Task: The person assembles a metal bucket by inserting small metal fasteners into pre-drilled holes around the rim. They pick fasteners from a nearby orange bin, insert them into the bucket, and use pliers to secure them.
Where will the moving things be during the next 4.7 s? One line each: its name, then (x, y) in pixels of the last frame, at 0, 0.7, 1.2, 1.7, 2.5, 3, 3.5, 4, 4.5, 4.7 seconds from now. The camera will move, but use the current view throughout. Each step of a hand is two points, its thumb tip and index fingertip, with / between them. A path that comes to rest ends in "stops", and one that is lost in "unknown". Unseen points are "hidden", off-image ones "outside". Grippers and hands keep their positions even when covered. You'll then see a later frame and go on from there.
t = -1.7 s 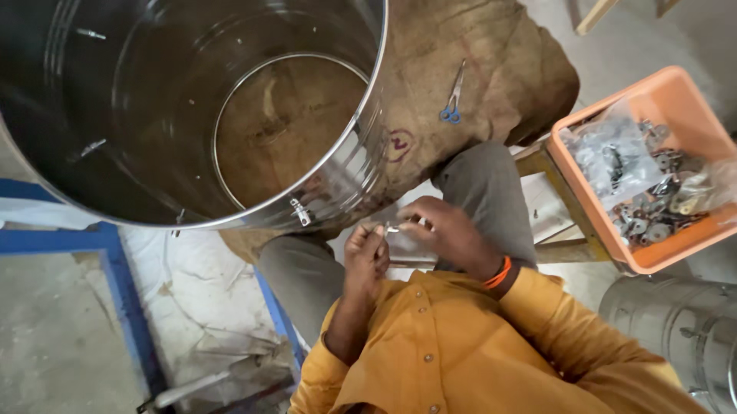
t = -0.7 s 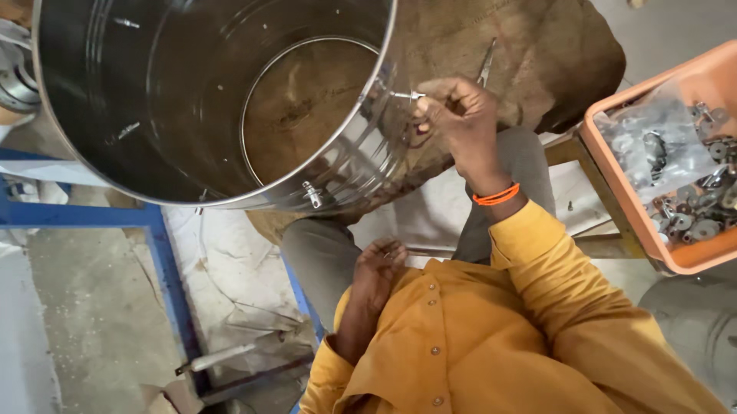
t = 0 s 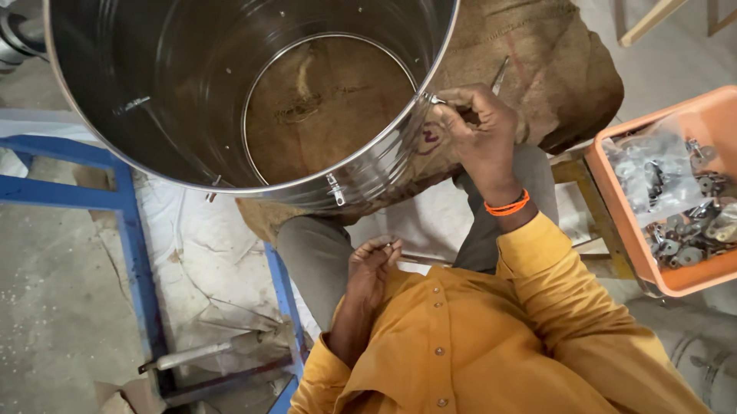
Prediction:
left hand: (387, 249)/(388, 240) (344, 83)/(354, 66) (390, 99)/(398, 83) (401, 88)/(407, 85) (403, 99)/(414, 81) (403, 96)/(421, 80) (404, 94)/(420, 81) (403, 96)/(417, 85) (406, 93)/(421, 79) (408, 95)/(423, 80)
right hand: (437, 108)/(442, 97) (429, 111)/(432, 97) (436, 120)/(440, 100) (430, 119)/(433, 102) (429, 103)/(439, 116) (425, 110)/(436, 108) (422, 110)/(439, 112) (422, 108)/(437, 114) (418, 114)/(428, 113) (420, 118)/(436, 111)

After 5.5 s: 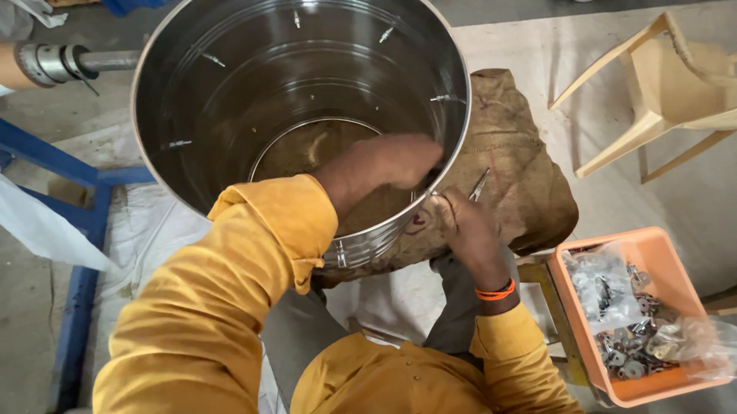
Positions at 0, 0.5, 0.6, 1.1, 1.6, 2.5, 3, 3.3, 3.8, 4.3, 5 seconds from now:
right hand: (433, 200)/(441, 202) (431, 200)/(439, 200) (431, 199)/(439, 199) (431, 199)/(440, 203) (431, 198)/(438, 205) (430, 196)/(431, 214) (432, 195)/(433, 215) (432, 196)/(432, 216) (435, 196)/(436, 208) (433, 198)/(438, 198) (432, 195)/(436, 205)

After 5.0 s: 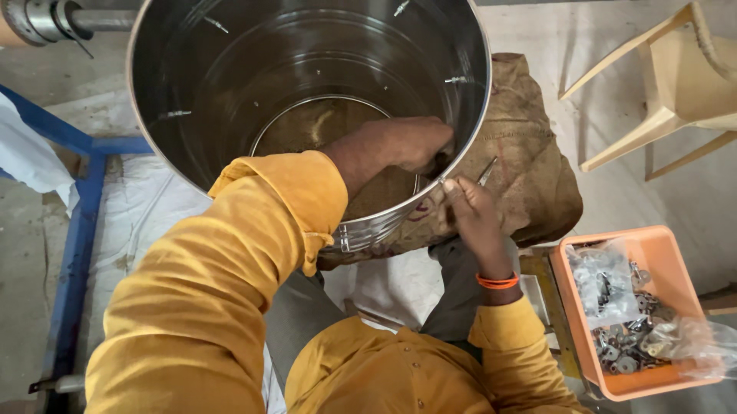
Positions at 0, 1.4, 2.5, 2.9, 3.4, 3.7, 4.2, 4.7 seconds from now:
small metal fastener: (443, 181) (444, 181) (442, 180) (444, 179) (449, 177) (460, 180) (458, 179) (453, 167)
left hand: (431, 172)/(444, 163) (428, 169)/(444, 162) (437, 169)/(447, 160) (428, 161)/(440, 155) (416, 158)/(428, 150) (418, 155)/(433, 148) (425, 158)/(433, 151) (417, 160)/(432, 149)
right hand: (443, 183)/(446, 193) (451, 176)/(447, 198) (450, 175)/(442, 200) (458, 179)/(458, 184) (456, 171)/(452, 198) (450, 195)/(468, 190) (453, 186)/(456, 194) (477, 173)/(458, 195)

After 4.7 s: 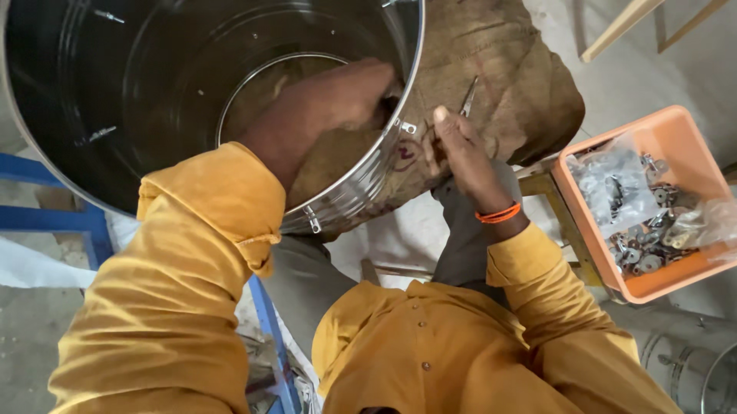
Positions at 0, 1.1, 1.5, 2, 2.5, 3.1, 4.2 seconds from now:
small metal fastener: (313, 221) (313, 221) (313, 221) (307, 199) stops
right hand: (435, 113)/(423, 142) (408, 166)/(404, 187) (422, 185)/(421, 199) (417, 200)/(418, 210) (414, 205)/(416, 212) (415, 207)/(416, 212) (411, 212)/(417, 216)

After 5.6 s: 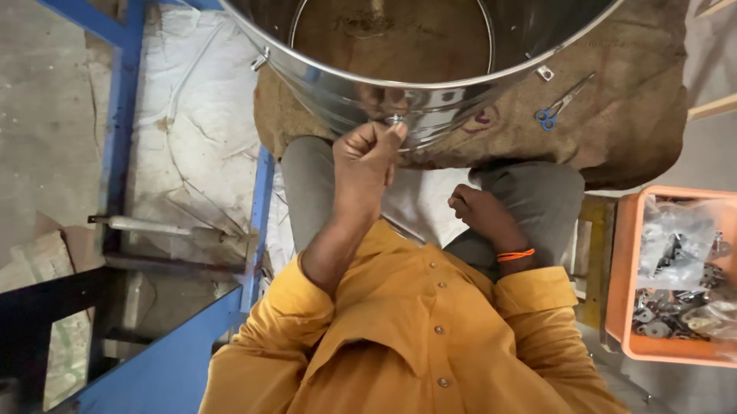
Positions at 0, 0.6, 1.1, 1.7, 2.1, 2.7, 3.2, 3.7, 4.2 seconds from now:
large steel drum: (409, 52) (422, 22) outside outside stops
small metal fastener: (545, 72) (545, 72) (545, 72) (530, 85) (515, 91) (519, 91) (516, 92) (512, 90) (507, 81)
left hand: (399, 127)/(391, 157) (332, 76)/(289, 29) (528, 22)/(504, 13) (480, 70)/(492, 73) (477, 70)/(490, 75) (480, 73)/(499, 73) (490, 78)/(512, 75) (484, 73)/(502, 72) outside
right hand: (453, 201)/(456, 204) (449, 170)/(488, 118) (527, 102)/(531, 78) (519, 94)/(507, 117) (520, 92)/(513, 114) (507, 110)/(524, 114) (504, 106)/(517, 117) (522, 91)/(504, 125) (526, 113)/(503, 128)

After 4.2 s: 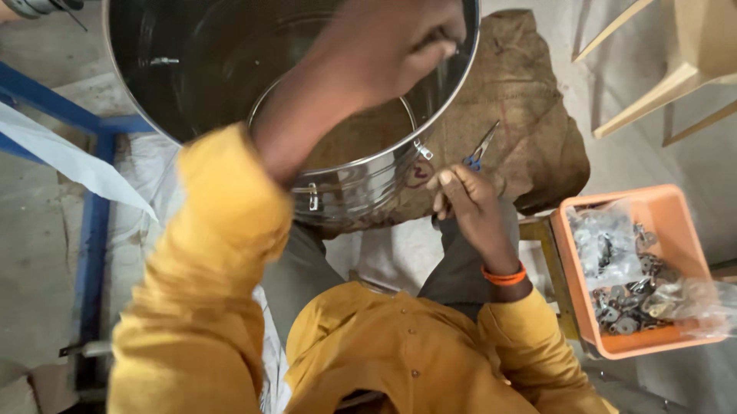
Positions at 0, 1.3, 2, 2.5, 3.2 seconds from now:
large steel drum: (294, 86) (359, 97) (236, 74) (265, 82) (271, 86)
left hand: (440, 60)/(442, 48) (275, 252)/(283, 233) (325, 141)/(275, 161) (390, 122)/(365, 121) (303, 228)/(254, 211)
right hand: (445, 172)/(433, 187) (387, 187)/(410, 179) (375, 208)/(383, 203) (400, 195)/(407, 184) (472, 164)/(500, 146)

